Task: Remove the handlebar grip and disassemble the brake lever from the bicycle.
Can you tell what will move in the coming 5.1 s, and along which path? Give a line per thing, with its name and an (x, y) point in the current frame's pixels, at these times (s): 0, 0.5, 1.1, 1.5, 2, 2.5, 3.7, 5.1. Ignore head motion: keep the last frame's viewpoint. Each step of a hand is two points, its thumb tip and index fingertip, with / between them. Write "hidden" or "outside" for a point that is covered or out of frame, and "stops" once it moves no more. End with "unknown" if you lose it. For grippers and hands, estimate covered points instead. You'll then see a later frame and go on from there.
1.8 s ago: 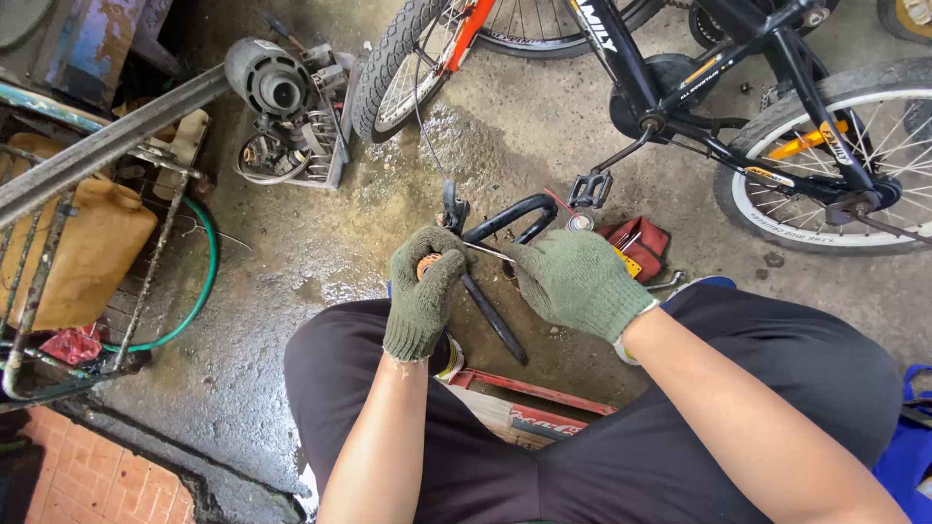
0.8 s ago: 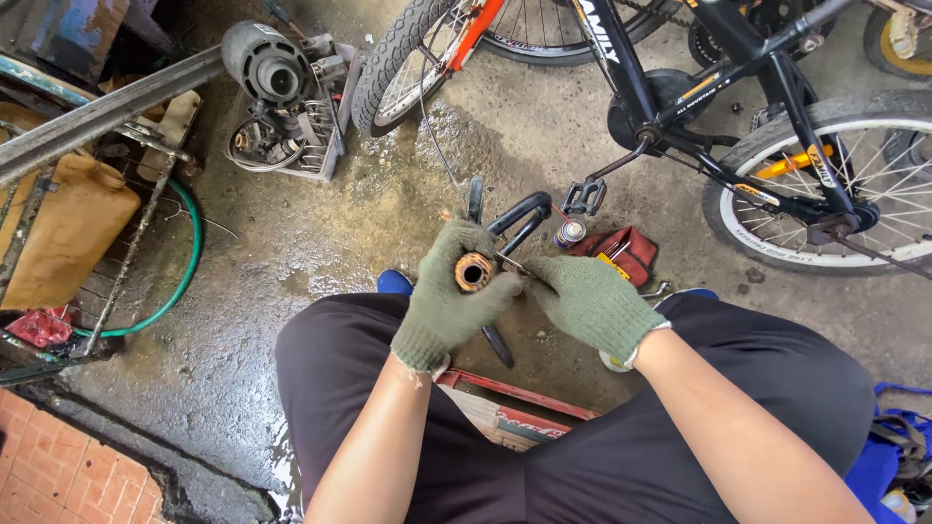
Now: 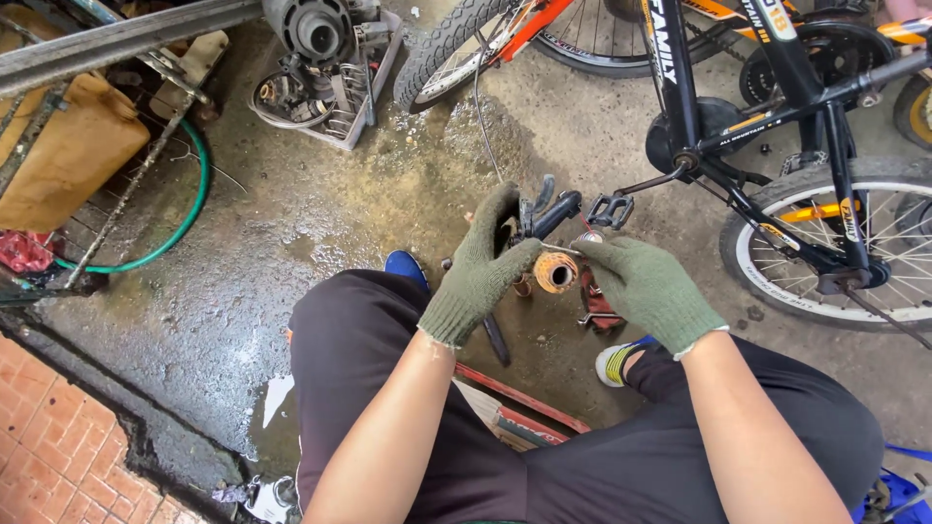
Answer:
black handlebar with orange grip and brake lever: (539, 236) (527, 250) (514, 252) (507, 261) (507, 266) (502, 267) (516, 255) (526, 261)
long silver hex key: (565, 250) (568, 259) (558, 281) (544, 275) (560, 276) (548, 287) (585, 275) (597, 268)
left hand: (536, 241)/(510, 187) (528, 277)/(531, 209) (523, 225)/(521, 196) (520, 235)/(500, 217) (517, 251)/(518, 223) (513, 246)/(520, 226) (524, 226)/(550, 229) (511, 262)/(542, 218)
right hand: (592, 264)/(577, 244) (598, 272)/(582, 257) (593, 296)/(575, 277) (583, 297)/(566, 277) (601, 260)/(589, 240) (578, 305)/(578, 293) (633, 241)/(623, 246) (634, 248)/(625, 240)

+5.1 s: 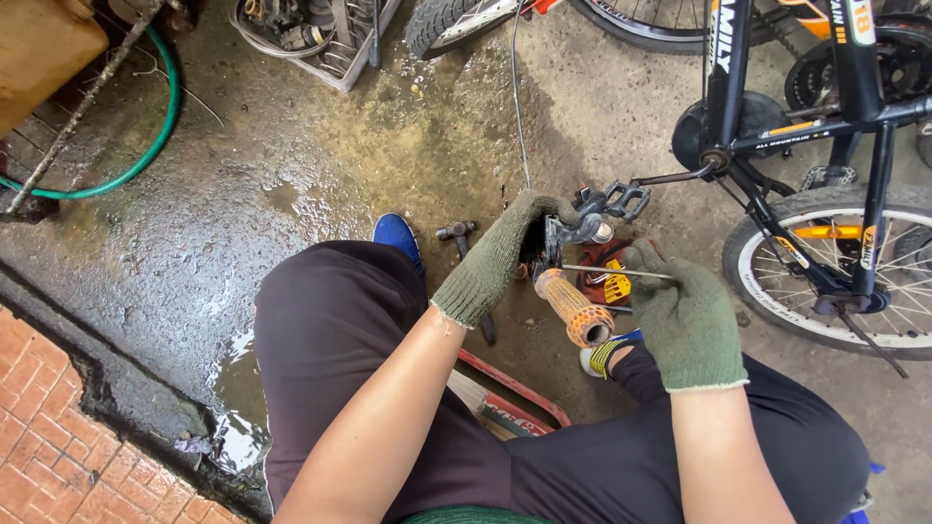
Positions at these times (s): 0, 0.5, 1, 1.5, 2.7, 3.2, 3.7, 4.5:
black handlebar with orange grip and brake lever: (549, 256) (536, 250) (540, 248) (535, 249) (526, 243) (522, 245) (525, 238) (528, 245)
long silver hex key: (619, 271) (603, 269) (620, 260) (614, 267) (599, 262) (608, 257) (602, 260) (598, 257)
left hand: (535, 259)/(571, 208) (524, 182)/(564, 212) (515, 180)/(564, 214) (516, 180)/(562, 215) (535, 202)/(547, 210) (538, 205)/(547, 212) (525, 196)/(536, 213) (522, 193)/(546, 204)
right hand: (665, 256)/(655, 244) (612, 261)/(609, 243) (665, 254)/(662, 220) (650, 266)/(637, 269) (667, 264)/(662, 240) (666, 266)/(654, 231) (661, 292)/(639, 257) (665, 247)/(653, 246)

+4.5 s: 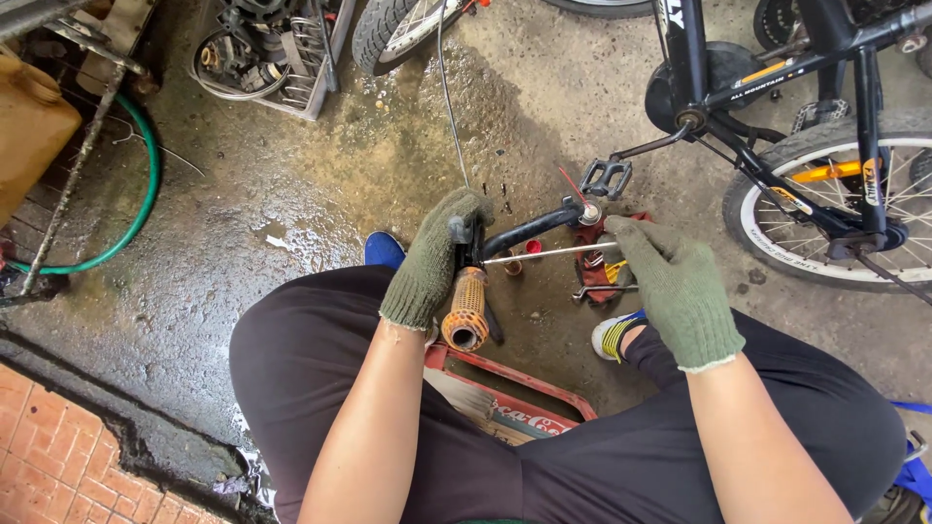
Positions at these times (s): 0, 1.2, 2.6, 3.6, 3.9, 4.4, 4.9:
left hand: (456, 204)/(492, 208) (448, 207)/(483, 203) (477, 221)/(493, 214) (467, 205)/(486, 203) (465, 202)/(482, 199) (455, 200)/(473, 187) (452, 197)/(470, 192)
right hand: (618, 230)/(610, 230) (626, 244)/(619, 224) (611, 232)/(605, 214) (615, 231)/(633, 185) (612, 248)/(603, 210) (617, 234)/(617, 198) (619, 253)/(607, 228)

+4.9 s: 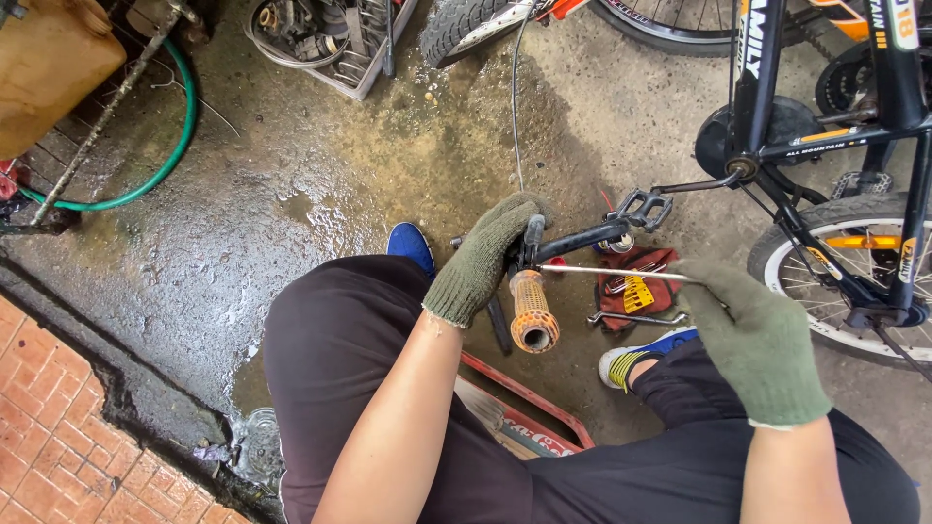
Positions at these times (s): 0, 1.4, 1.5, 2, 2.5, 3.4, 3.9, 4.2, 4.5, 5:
black handlebar with orange grip and brake lever: (533, 256) (553, 270) (555, 270) (569, 275) (585, 281) (575, 271) (571, 269) stops
long silver hex key: (619, 271) (620, 276) (620, 276) (620, 281) (618, 295) (650, 291) (653, 280) (652, 279) (641, 276) (639, 268)
left hand: (530, 208)/(545, 206) (552, 220)/(574, 213) (554, 223)/(575, 214) (573, 239)/(583, 227) (594, 250)/(605, 245) (566, 221)/(582, 236) (563, 225)/(574, 236) (564, 217)/(577, 237) (543, 205)/(572, 229) (537, 195)/(574, 230)
right hand: (691, 294)/(683, 267) (678, 255)/(679, 255) (680, 252)/(682, 249) (679, 269)/(680, 264) (666, 292)/(651, 277) (694, 303)/(699, 283) (742, 277)/(706, 247) (723, 293)/(703, 255) (708, 295)/(692, 270) (702, 267)/(701, 253)

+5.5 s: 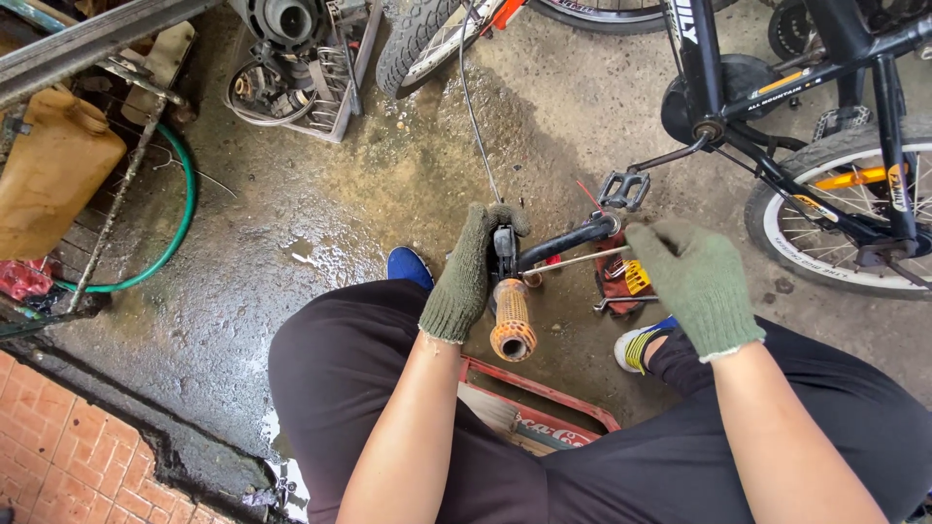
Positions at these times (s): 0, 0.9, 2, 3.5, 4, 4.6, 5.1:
long silver hex key: (581, 259) (589, 260) (602, 251) (602, 250) (593, 250) (595, 241) (591, 255)
left hand: (478, 205)/(517, 219) (490, 223)/(524, 214) (473, 207)/(509, 212) (464, 208)/(526, 227) (460, 208)/(514, 219) (464, 210)/(522, 232) (471, 209)/(531, 219)
right hand: (627, 233)/(632, 233) (646, 240)/(655, 225) (655, 231)/(653, 209) (653, 225)/(661, 204) (663, 231)/(658, 217) (657, 231)/(643, 217) (648, 233)/(647, 219)

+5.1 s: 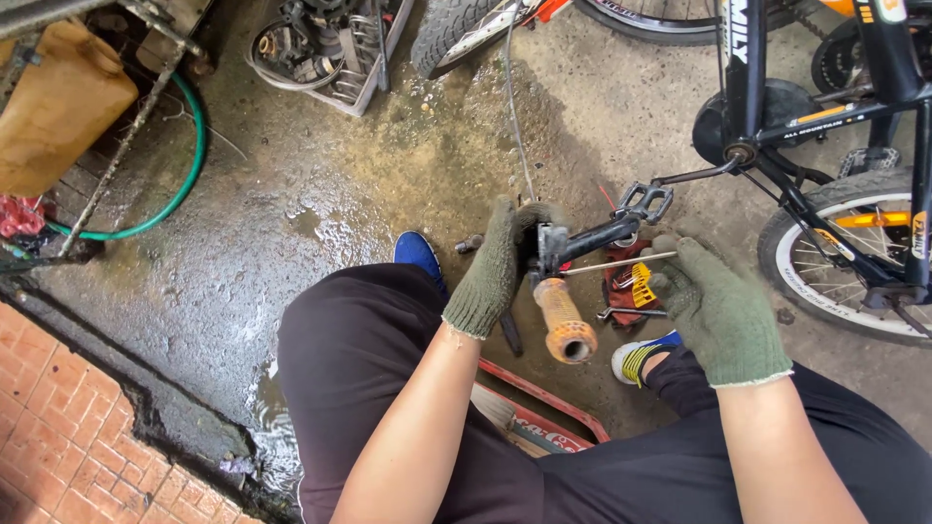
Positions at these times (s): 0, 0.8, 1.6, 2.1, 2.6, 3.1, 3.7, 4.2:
long silver hex key: (619, 262) (616, 256) (611, 277) (608, 277) (612, 282) (616, 282) stops
left hand: (504, 200)/(562, 218) (520, 199)/(557, 208) (508, 207)/(539, 215) (500, 217)/(532, 226) (499, 217)/(532, 228) (509, 208)/(542, 223) (507, 208)/(544, 222) (519, 209)/(552, 226)
right hand: (681, 247)/(681, 232) (693, 233)/(694, 219) (560, 274)/(554, 263) (555, 281)/(548, 268) (563, 272)/(556, 265) (561, 282)/(557, 269) (569, 273)/(560, 262) (570, 268)/(562, 257)

